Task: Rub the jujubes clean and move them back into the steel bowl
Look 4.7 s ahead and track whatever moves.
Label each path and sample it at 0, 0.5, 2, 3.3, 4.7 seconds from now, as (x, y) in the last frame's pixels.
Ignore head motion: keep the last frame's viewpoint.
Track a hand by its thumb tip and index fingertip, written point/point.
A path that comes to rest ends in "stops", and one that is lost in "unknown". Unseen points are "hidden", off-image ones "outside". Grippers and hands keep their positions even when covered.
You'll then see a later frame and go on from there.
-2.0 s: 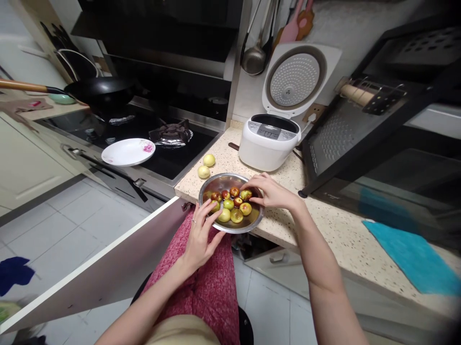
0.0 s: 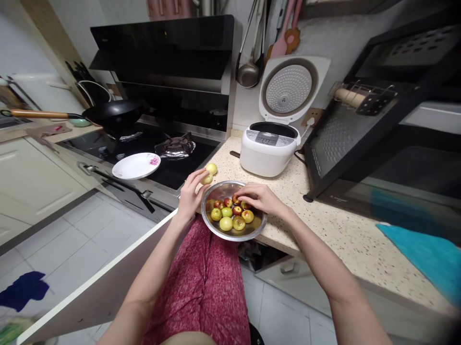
large pale yellow round fruit: (207, 177) hidden (235, 200) stops
large pale yellow round fruit: (212, 169) (212, 169) (213, 169) (229, 210) (234, 212)
left hand: (209, 184)/(212, 173) (232, 204)/(249, 197) (215, 174)/(216, 162) (233, 220)/(234, 205) (219, 219)/(223, 211)
right hand: (238, 199)/(233, 198) (239, 201)/(231, 189) (239, 198)/(233, 189) (239, 206)/(231, 193) (240, 197)/(233, 188)

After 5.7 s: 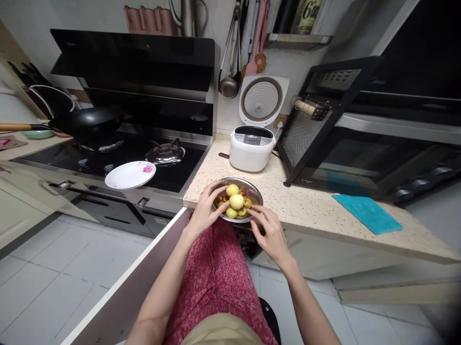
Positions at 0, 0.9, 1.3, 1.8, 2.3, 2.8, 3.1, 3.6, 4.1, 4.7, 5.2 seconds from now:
steel bowl: (238, 200) (236, 187) (234, 180) (233, 175) (235, 173) (241, 172) (246, 173) (258, 184) (260, 200) (256, 200) (253, 197)
large pale yellow round fruit: (237, 201) (233, 180) (228, 174) (223, 171) hidden hidden hidden hidden hidden hidden hidden
left hand: (228, 202)/(229, 188) (237, 182)/(238, 172) (231, 174)/(234, 167) (226, 170)/(227, 165) (226, 172)/(227, 168) (227, 175)/(226, 167) (233, 186)/(238, 174) (235, 191)/(239, 181) (234, 187)/(237, 182) (224, 182)/(229, 176) (228, 191)/(232, 184)
right hand: (253, 221)/(246, 209) (253, 185)/(243, 190) (240, 171)/(238, 176) (238, 162)/(240, 169) (236, 156)/(241, 163) (244, 154)/(251, 161) (248, 156)/(253, 162) (264, 168)/(265, 174) (273, 208)/(262, 209) (266, 221)/(255, 216) (278, 185)/(271, 184)

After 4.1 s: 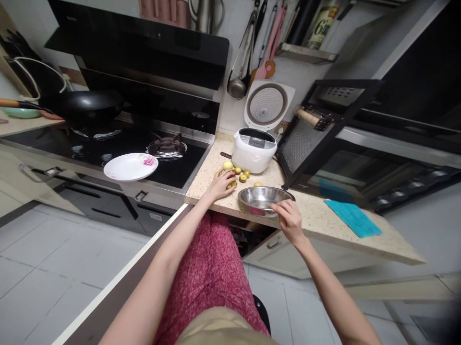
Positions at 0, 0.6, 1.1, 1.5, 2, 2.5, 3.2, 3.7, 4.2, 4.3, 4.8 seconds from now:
yellow-green jujube: (257, 185) (257, 185) (257, 185) (261, 179) (265, 172) (259, 184) (258, 190) (258, 191) (257, 193) (256, 194) (251, 193)
left hand: (237, 187)/(240, 182) (228, 181)/(233, 176) (230, 190)/(234, 183) (230, 186)/(237, 176) (232, 198)/(243, 188) (232, 198)/(241, 192) (229, 190)/(238, 185) (224, 189)/(228, 184) (223, 188)/(225, 180) (224, 187)/(226, 178) (229, 189)/(232, 182)
right hand: (276, 209)/(266, 209) (268, 221)/(258, 216) (280, 188)/(273, 187) (266, 179)/(263, 179) (256, 186)/(251, 183) (252, 194)/(246, 191) (252, 198)/(248, 198) (253, 199)/(248, 197) (252, 201)/(245, 199) stops

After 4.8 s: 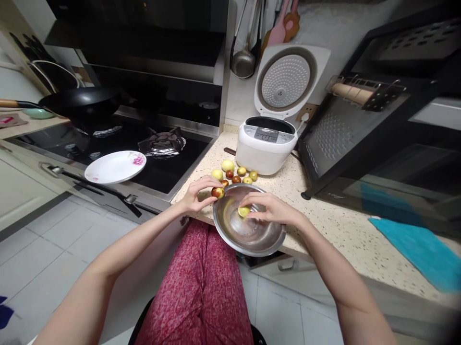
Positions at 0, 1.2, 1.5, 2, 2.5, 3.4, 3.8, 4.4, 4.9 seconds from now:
red and yellow mottled jujube: (218, 193) (241, 213) (258, 202) (255, 210) (255, 214) (247, 212) stops
yellow-green jujube: (254, 175) (254, 175) (254, 175) (254, 175) (254, 175) (254, 175) (256, 178) (258, 176) (243, 222)
left hand: (218, 200)/(223, 189) (244, 221)/(240, 202) (232, 210)/(237, 206) (226, 213)/(232, 216) (224, 212)/(228, 215) (213, 198)/(216, 212) (213, 197)/(215, 211) (214, 198)/(216, 212) (214, 200)/(216, 213)
right hand: (245, 218)/(239, 211) (246, 217)/(235, 207) (256, 210)/(250, 199) (252, 217)/(251, 209) (253, 212)/(252, 204) (255, 181)/(249, 174) (257, 182)/(251, 175) (258, 184)/(253, 173) (247, 229)/(237, 221)

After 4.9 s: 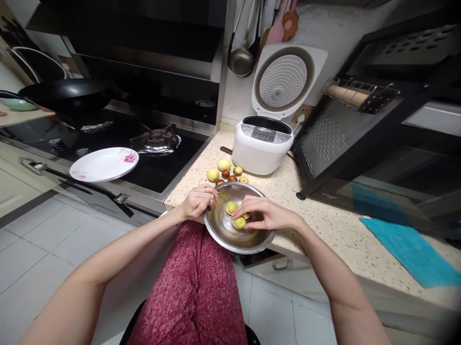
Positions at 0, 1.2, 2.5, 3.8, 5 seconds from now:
yellow-green jujube with brown specks: (243, 179) (243, 179) (242, 199) (232, 205) (232, 205)
right hand: (243, 229)/(233, 221) (253, 182)/(247, 177) (243, 205)/(239, 194) (249, 176)/(244, 176) (241, 178)/(237, 174)

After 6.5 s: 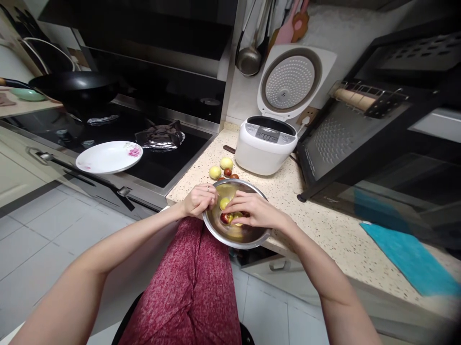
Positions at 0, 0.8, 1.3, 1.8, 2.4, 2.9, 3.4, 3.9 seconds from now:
reddish-brown jujube: (235, 176) (235, 176) (239, 178) (251, 170) (238, 219) (234, 226) (236, 226) (240, 228)
left hand: (210, 200)/(209, 212) (206, 193)/(202, 209) (206, 197)/(200, 211) (208, 198)/(204, 212) (211, 197)/(210, 210) (211, 198)/(210, 211) (213, 201)/(210, 213) (217, 224)/(219, 217)
right hand: (229, 224)/(219, 217) (245, 181)/(236, 170) (243, 182)/(236, 178) (250, 176)/(250, 169) (240, 228)/(231, 220) (237, 232)/(230, 226) (237, 224)/(230, 217) (250, 173)/(247, 172)

